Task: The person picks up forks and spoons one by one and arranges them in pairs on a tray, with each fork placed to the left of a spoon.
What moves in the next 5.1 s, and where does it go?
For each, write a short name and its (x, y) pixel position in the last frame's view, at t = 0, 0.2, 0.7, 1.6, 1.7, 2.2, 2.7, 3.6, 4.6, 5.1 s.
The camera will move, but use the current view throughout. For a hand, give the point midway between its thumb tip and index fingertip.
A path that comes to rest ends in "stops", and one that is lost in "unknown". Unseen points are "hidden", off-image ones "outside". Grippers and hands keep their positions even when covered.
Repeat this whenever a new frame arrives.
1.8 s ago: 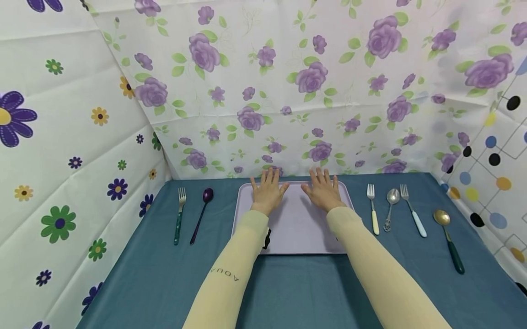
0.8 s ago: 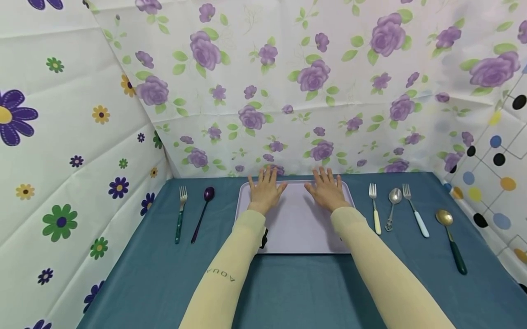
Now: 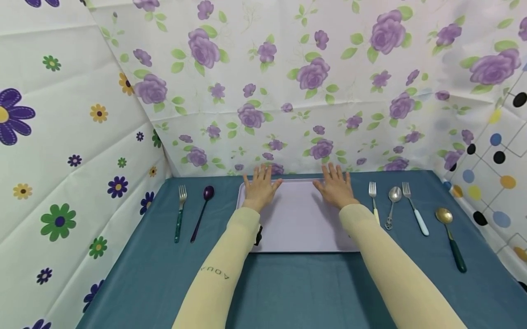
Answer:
right hand: (314, 172) (317, 172) (327, 172) (342, 174) (344, 174) (349, 177) (354, 182) (362, 187) (366, 199) (366, 200)

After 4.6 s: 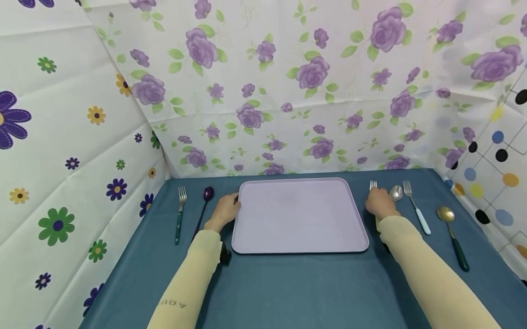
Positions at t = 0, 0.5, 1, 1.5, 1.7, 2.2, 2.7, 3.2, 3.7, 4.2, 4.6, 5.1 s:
fork with pale yellow handle: (376, 207) (376, 207) (376, 207) (374, 206) (374, 206) (376, 206) (364, 198) (353, 195) (344, 196) (333, 196) (324, 197) (315, 198)
right hand: (367, 198) (367, 200) (367, 200) (368, 200) (368, 201) (367, 195) (357, 188) (346, 184) (337, 185) (326, 185) (317, 185) (308, 187)

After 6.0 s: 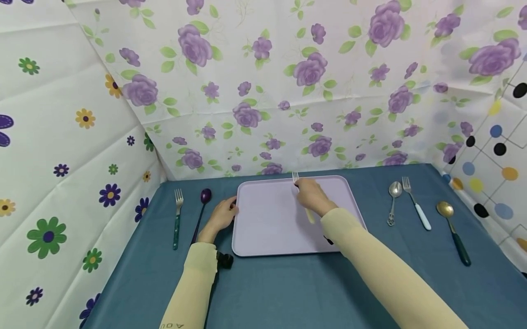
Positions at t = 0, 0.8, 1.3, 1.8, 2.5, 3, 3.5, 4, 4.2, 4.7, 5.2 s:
fork with pale yellow handle: (304, 198) (290, 201) (280, 205) (272, 209) (261, 214) (257, 214) (252, 215) (248, 217) stops
right hand: (294, 187) (282, 194) (273, 197) (264, 201) (254, 207) (250, 208) (248, 210) (244, 209) (243, 209) (244, 207) (250, 198)

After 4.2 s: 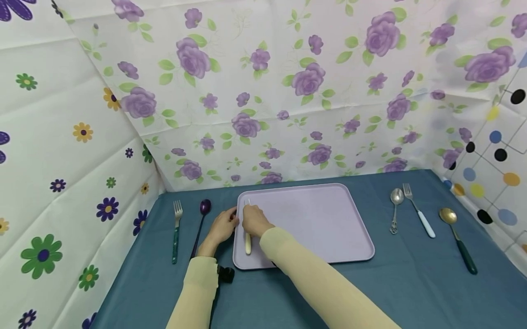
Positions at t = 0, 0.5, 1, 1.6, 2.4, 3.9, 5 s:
right hand: (244, 218) (244, 217) (250, 208) (270, 198) (305, 187) (338, 181) (369, 178)

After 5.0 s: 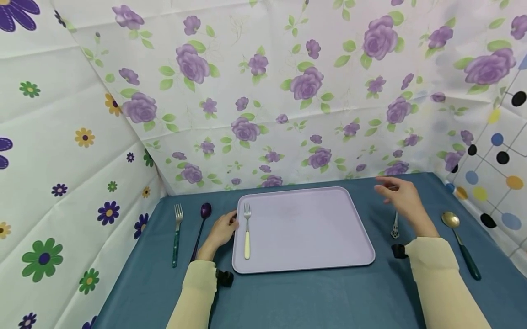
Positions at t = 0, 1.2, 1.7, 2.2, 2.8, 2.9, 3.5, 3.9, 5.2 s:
silver spoon with ornate handle: (397, 217) (397, 217) (397, 217) (398, 214) (401, 213) (401, 213) (403, 214) (405, 214) (387, 205)
right hand: (369, 181) (389, 199) (389, 207) (393, 210) (395, 211) (395, 211) (397, 211) (399, 212) (379, 201)

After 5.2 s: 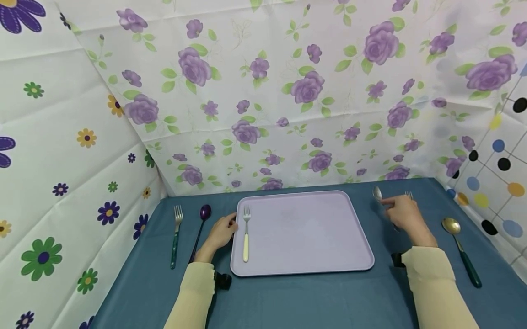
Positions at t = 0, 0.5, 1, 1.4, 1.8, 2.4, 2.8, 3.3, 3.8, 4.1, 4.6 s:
silver spoon with ornate handle: (387, 209) (371, 205) (356, 207) (345, 209) (336, 210) (325, 212) (318, 214) (306, 215) (293, 218) (286, 219) (274, 223)
right hand: (379, 205) (363, 203) (350, 204) (338, 205) (328, 206) (318, 209) (311, 210) (299, 212) (287, 215) (279, 216) (269, 221)

